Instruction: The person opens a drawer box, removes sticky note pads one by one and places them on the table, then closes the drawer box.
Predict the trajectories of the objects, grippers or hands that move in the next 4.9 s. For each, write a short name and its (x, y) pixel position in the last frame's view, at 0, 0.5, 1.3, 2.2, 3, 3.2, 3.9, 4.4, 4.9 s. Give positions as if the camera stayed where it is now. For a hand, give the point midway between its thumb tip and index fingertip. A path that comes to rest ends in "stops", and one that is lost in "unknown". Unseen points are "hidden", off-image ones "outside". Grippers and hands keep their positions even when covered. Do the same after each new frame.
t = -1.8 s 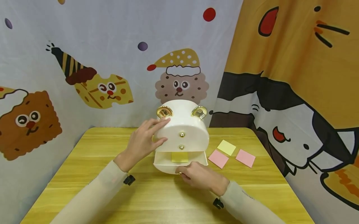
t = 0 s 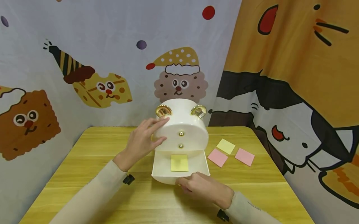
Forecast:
right hand: (181, 188) (182, 191) (181, 194) (182, 193) (181, 186) (180, 183) (181, 172) (178, 164) (175, 161)

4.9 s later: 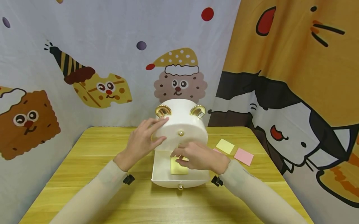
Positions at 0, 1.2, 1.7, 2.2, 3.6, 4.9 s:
right hand: (175, 160) (173, 165) (174, 168) (173, 169) (176, 172) (175, 173)

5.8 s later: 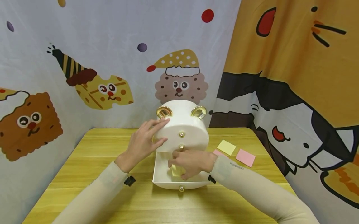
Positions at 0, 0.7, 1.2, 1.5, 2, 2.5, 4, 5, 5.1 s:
yellow sticky note pad: (179, 169) (179, 168) (180, 166) (182, 165) (185, 165) (189, 164) (199, 160) (208, 160) (208, 160)
right hand: (176, 173) (177, 172) (177, 171) (178, 169) (181, 168) (186, 167) (196, 163) (205, 163) (206, 163)

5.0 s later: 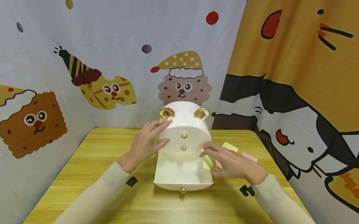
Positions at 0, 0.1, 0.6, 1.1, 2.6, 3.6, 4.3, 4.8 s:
yellow sticky note pad: (210, 162) (210, 162) (216, 162) (221, 164) (230, 164) (237, 168) (239, 172) (239, 173)
right hand: (207, 165) (208, 165) (214, 166) (217, 167) (227, 166) (234, 170) (236, 175) (236, 176)

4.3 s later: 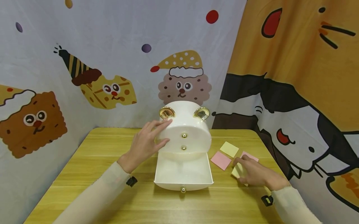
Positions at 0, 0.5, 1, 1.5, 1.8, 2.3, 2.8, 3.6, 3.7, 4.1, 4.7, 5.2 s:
right hand: (237, 175) (236, 176) (236, 176) (236, 177) (235, 176) (233, 173) (231, 168) (224, 166) (222, 166) (218, 168) (214, 172) (205, 177)

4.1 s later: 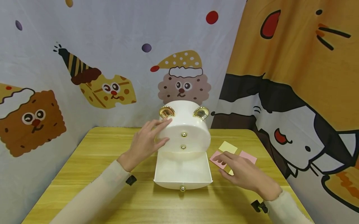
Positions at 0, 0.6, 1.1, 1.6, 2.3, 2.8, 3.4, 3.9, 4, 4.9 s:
right hand: (217, 167) (213, 170) (205, 176) (199, 181) (194, 188) (189, 192) (186, 193) (184, 195) (183, 195) (184, 193)

